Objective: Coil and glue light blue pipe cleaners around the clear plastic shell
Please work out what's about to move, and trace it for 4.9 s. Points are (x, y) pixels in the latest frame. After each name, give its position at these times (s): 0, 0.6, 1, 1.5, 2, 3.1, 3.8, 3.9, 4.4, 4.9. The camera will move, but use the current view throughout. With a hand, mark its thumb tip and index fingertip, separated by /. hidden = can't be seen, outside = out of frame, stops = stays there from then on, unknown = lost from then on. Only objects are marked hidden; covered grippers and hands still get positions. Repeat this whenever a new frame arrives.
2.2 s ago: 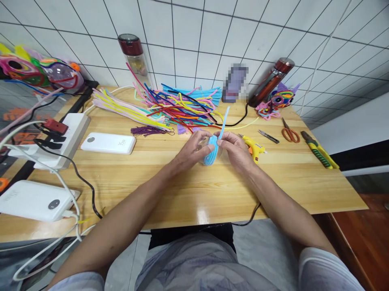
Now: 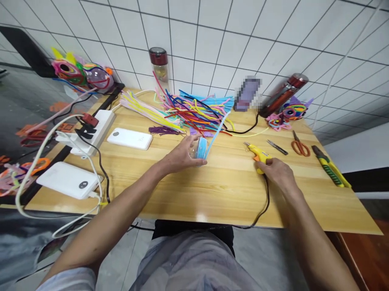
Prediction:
clear plastic shell wrapped with light blue pipe cleaner: (200, 149) (195, 140) (196, 143) (200, 150) (198, 150) (193, 155) (192, 156) (192, 157) (191, 159) (188, 159)
yellow hot glue gun: (259, 155) (263, 141) (239, 145) (230, 146) (232, 149) (213, 159) (211, 163) (211, 163) (213, 171) (208, 168)
left hand: (207, 164)/(203, 136) (202, 160)/(198, 127) (192, 146)/(195, 129) (202, 158)/(202, 136) (203, 160)/(201, 137) (200, 148)/(200, 148) (200, 142)/(200, 149) (198, 140)/(200, 148) (198, 140)/(202, 147) (193, 143)/(203, 147)
right hand: (257, 161)/(263, 167) (266, 152)/(257, 151) (244, 156)/(235, 155) (236, 155)/(227, 157) (235, 157)/(228, 160) (226, 167)/(220, 168) (227, 168)/(221, 169) (226, 169)/(220, 169) (226, 179)/(221, 177) (221, 175)/(216, 173)

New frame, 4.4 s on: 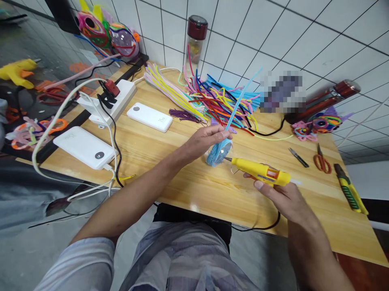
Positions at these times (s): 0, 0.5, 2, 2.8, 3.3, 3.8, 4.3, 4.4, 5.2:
clear plastic shell wrapped with light blue pipe cleaner: (218, 151) (217, 151) (222, 154) (225, 154) stops
yellow hot glue gun: (260, 171) (256, 167) (250, 166) (252, 167) (250, 168) (253, 167) stops
right hand: (252, 180)/(243, 177) (247, 175)/(238, 172) (245, 173)/(247, 179) (248, 173)/(252, 181) (246, 173)/(252, 183) (248, 173)/(255, 182) (249, 173)/(255, 183) (248, 173)/(255, 182) (248, 173)/(252, 181)

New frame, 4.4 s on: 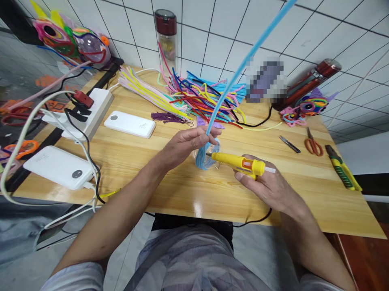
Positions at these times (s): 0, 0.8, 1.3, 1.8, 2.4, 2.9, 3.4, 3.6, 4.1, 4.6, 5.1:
yellow hot glue gun: (239, 162) (240, 162) (241, 162) (242, 161) (244, 160) (245, 159) (247, 158) stops
right hand: (235, 170)/(243, 179) (235, 170)/(241, 177) (236, 170)/(239, 177) (237, 169)/(239, 177) (238, 168)/(240, 175) (239, 167)/(240, 172) (240, 165)/(240, 171) stops

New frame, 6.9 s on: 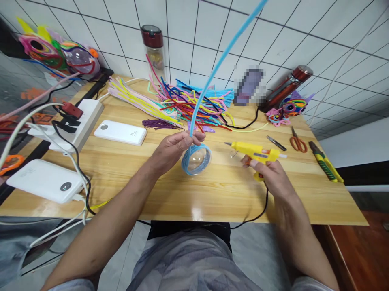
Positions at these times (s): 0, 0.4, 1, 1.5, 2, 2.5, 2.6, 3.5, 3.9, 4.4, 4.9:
clear plastic shell wrapped with light blue pipe cleaner: (196, 160) (198, 159) (199, 162) (198, 161) (202, 154) (201, 151) (200, 150) (200, 148) (202, 150) stops
yellow hot glue gun: (255, 153) (263, 144) (259, 150) stops
left hand: (193, 137)/(198, 144) (194, 138)/(197, 144) (202, 142)/(207, 146) (205, 141)/(211, 143) (215, 174)/(201, 136) (210, 168)/(196, 134) (210, 167)/(197, 135) (211, 159)/(198, 134) (210, 160)/(203, 138) (210, 163)/(207, 140) (208, 162)/(206, 141)
right hand: (247, 159)/(245, 162) (257, 145)/(260, 144) (218, 151)/(217, 141) (192, 149)/(197, 133) (203, 140)/(207, 131) (203, 153)/(205, 137) (202, 155)/(203, 138) (203, 148)/(204, 137) (204, 147)/(204, 136) (207, 145)/(206, 135) (206, 143)/(206, 136)

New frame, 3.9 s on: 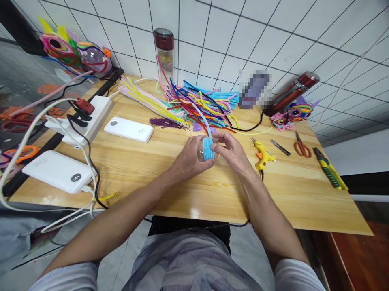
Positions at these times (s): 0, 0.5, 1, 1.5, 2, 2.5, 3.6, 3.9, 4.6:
left hand: (214, 160)/(209, 138) (214, 163)/(213, 140) (213, 162)/(212, 142) (213, 160)/(210, 142) (215, 150)/(209, 142) (213, 153)/(206, 140) (208, 150)/(206, 142) (207, 143)/(205, 139) (213, 149)/(207, 140)

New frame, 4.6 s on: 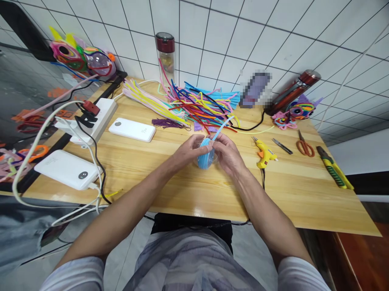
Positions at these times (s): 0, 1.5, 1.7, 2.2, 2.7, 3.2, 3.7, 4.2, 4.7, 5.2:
clear plastic shell wrapped with light blue pipe cleaner: (205, 153) (203, 141) (213, 142) (221, 142) (217, 140) (213, 136) (204, 125) (209, 128) (208, 128) (202, 120)
left hand: (214, 148)/(208, 139) (208, 129)/(202, 128) (219, 132)/(212, 128) (229, 139)/(222, 128) (223, 140)/(216, 124) (217, 131)/(211, 122) (200, 113)/(197, 113) (204, 114)/(207, 118) (201, 111)/(205, 117) (194, 107)/(195, 110)
right hand: (207, 143)/(210, 137) (221, 146)/(223, 140) (233, 138)/(234, 140) (235, 141)/(236, 139) (225, 149)/(226, 141) (228, 145)/(228, 146) (242, 140)/(242, 142) (220, 150)/(232, 122) (225, 145)/(221, 151) (237, 144)/(241, 127)

